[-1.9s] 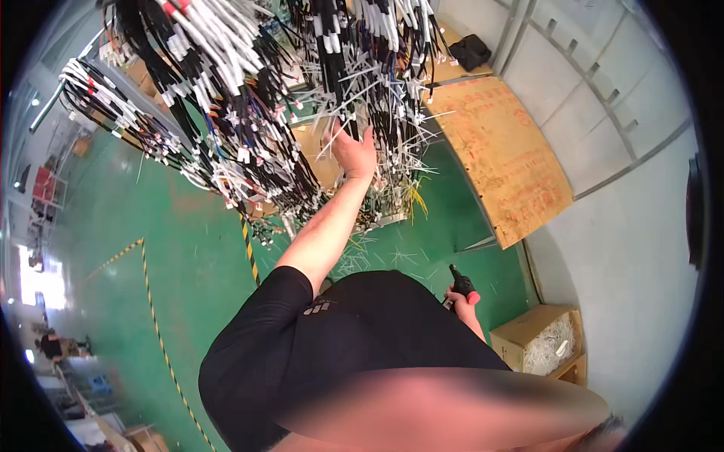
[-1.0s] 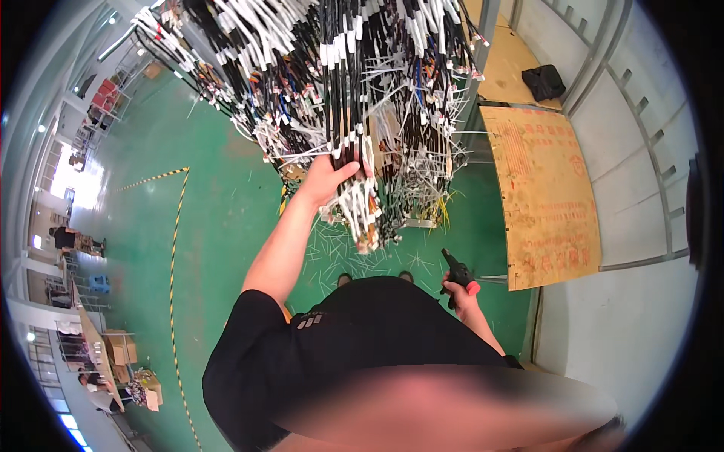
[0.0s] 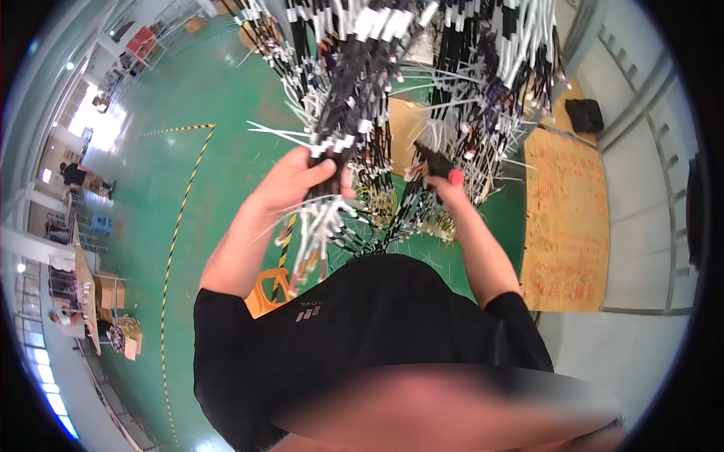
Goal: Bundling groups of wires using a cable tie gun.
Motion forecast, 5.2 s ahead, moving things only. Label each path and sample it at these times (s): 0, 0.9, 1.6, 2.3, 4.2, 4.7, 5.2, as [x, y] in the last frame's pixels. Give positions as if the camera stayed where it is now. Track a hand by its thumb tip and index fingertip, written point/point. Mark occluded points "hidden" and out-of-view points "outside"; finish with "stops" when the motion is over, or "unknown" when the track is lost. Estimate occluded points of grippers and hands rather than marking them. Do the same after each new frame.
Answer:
black cable tie gun with red knob: [438, 164] [439, 156] [470, 193] [416, 194] [377, 222] [369, 221] [390, 244]
bundle of black and white wire harnesses: [336, 133] [363, 130] [387, 144] [302, 145] hidden hidden [355, 194]
left hand: [333, 162]/[340, 163] [354, 155]/[361, 171] [369, 194]/[400, 175] [296, 183]/[290, 212] unknown
right hand: [427, 181]/[425, 171] [411, 186]/[402, 155] [440, 207]/[441, 183] [409, 207]/[411, 201] [366, 226]/[365, 216] [362, 235]/[362, 225] [362, 245]/[360, 225]

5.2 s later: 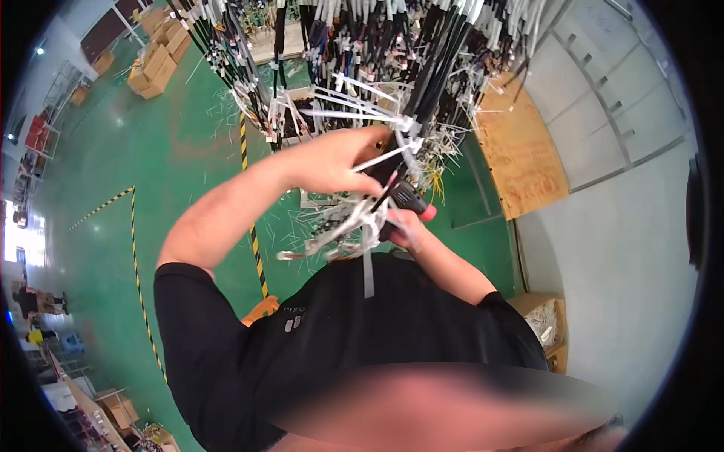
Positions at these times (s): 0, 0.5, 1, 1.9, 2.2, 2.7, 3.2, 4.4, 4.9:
black cable tie gun with red knob: [407, 199] [449, 208] [470, 209] [481, 312] [483, 310] [536, 263] [486, 71] [456, 61] [472, 84]
bundle of black and white wire harnesses: [405, 141] [434, 170] [440, 174] [403, 188] [413, 193] [421, 137] [432, 137] [423, 144] [432, 142]
left hand: [373, 193]/[404, 146] [356, 164]/[365, 156] [418, 270]/[430, 245] [340, 260]/[353, 285] [332, 288]/[357, 299] [394, 197]/[378, 191] [401, 200]/[386, 195] [392, 211]/[379, 203] [391, 212]/[382, 202]
right hand: [384, 212]/[367, 196] [430, 221]/[404, 213] [453, 224]/[429, 215] [463, 318]/[466, 303] [465, 315]/[467, 300] [513, 268]/[519, 245] [479, 104]/[480, 77] [468, 101]/[478, 90] [471, 123]/[476, 108]

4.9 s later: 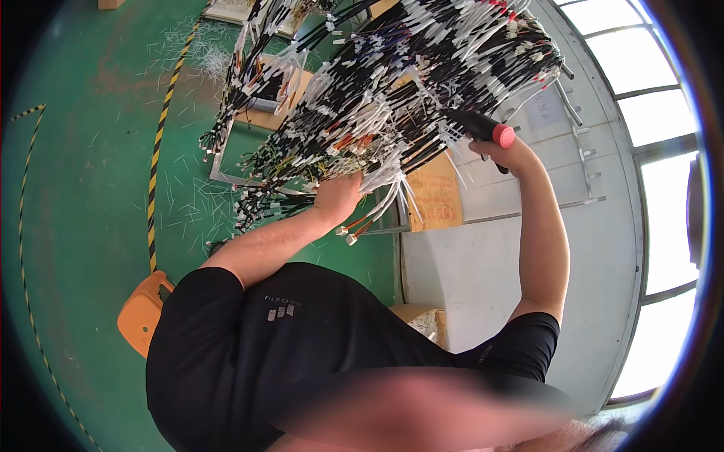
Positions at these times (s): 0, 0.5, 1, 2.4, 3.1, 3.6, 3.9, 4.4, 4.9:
black cable tie gun with red knob: [480, 125] [489, 91] [462, 89] [476, 156] [513, 163] [502, 165] [502, 168] [485, 163] [486, 168]
bundle of black and white wire harnesses: [416, 149] [416, 150] [413, 147] [415, 151] [423, 164] [415, 151] [414, 148] [407, 141] [395, 139]
left hand: [361, 194]/[355, 183] [362, 192]/[355, 183] [360, 190]/[357, 182] [355, 207]/[360, 199] [370, 224]/[374, 211] [355, 209]/[355, 197] [351, 206]/[351, 194] [339, 198]/[343, 189] [341, 198]/[336, 185]
right hand: [471, 146]/[472, 139] [478, 117]/[485, 123] [469, 119]/[472, 118] [474, 162]/[474, 141] [501, 177]/[499, 169] [489, 178]/[487, 163] [484, 182]/[482, 167] [472, 174]/[473, 154] [470, 177]/[472, 159]

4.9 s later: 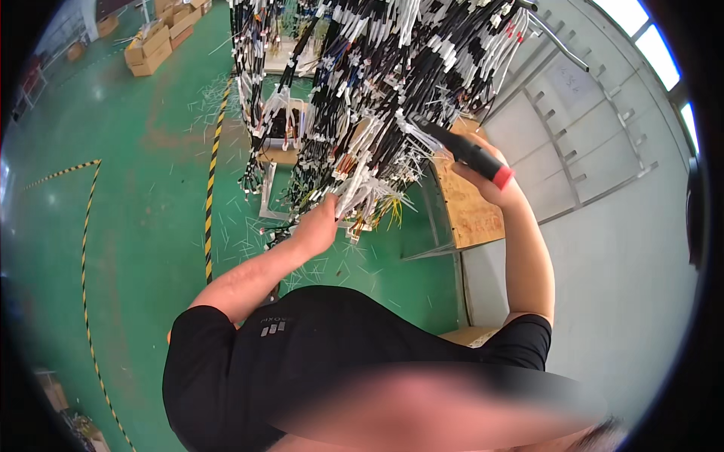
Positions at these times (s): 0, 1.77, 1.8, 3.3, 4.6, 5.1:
black cable tie gun with red knob: [471, 153] [444, 127] [445, 126] [476, 152] [468, 147] [465, 149]
left hand: [338, 216]/[332, 204] [335, 211]/[338, 198] [336, 211]/[338, 197] [323, 205]/[324, 184] [325, 211]/[329, 198] [327, 212]/[334, 194]
right hand: [452, 168]/[451, 148] [434, 156]/[440, 142] [433, 156]/[439, 141] [456, 168]/[457, 153] stops

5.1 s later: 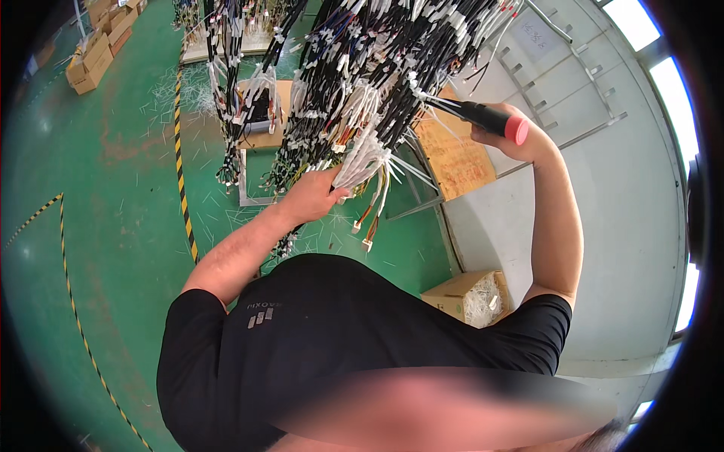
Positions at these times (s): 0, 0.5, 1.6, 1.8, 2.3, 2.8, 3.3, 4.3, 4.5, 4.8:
black cable tie gun with red knob: [484, 118] [482, 146] [486, 135] [503, 126] [497, 135] [496, 135] [485, 130] [496, 150] [487, 154] [476, 142]
left hand: [348, 191]/[349, 171] [338, 184]/[342, 177] [336, 173]/[342, 181] [332, 171]/[340, 177] [334, 172]/[340, 179] [335, 171]/[342, 181] [348, 181]/[348, 187] stops
right hand: [473, 138]/[472, 125] [468, 152]/[469, 132] [469, 151]/[460, 131] [484, 143]/[476, 121] [480, 153]/[472, 133] [478, 152]/[471, 134] [469, 144]/[465, 128] [480, 165]/[479, 148] [490, 151]/[488, 128] [485, 140]/[483, 116]

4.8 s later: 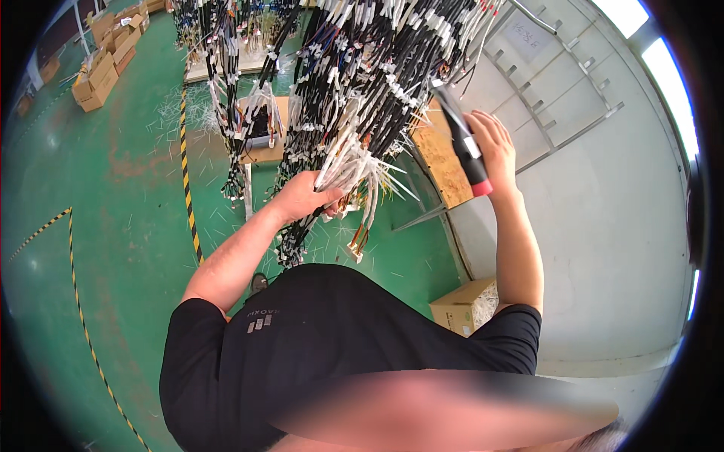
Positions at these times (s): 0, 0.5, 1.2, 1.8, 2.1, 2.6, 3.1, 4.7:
black cable tie gun with red knob: [464, 141] [457, 145] [480, 136] [469, 138] [468, 142] [488, 141] [462, 129] [476, 102]
left hand: [342, 192]/[340, 194] [342, 192]/[341, 194] [342, 192]/[341, 193] [347, 194]/[347, 196] [349, 196]/[349, 199] [346, 188]/[351, 195] [357, 201]/[363, 197] [353, 193]/[355, 193]
right hand: [473, 139]/[468, 116] [470, 139]/[462, 114] [467, 154]/[466, 140] [456, 154]/[456, 140] [448, 153]/[449, 144] [469, 153]/[472, 135] [434, 141]/[437, 117] [471, 131]/[465, 114]

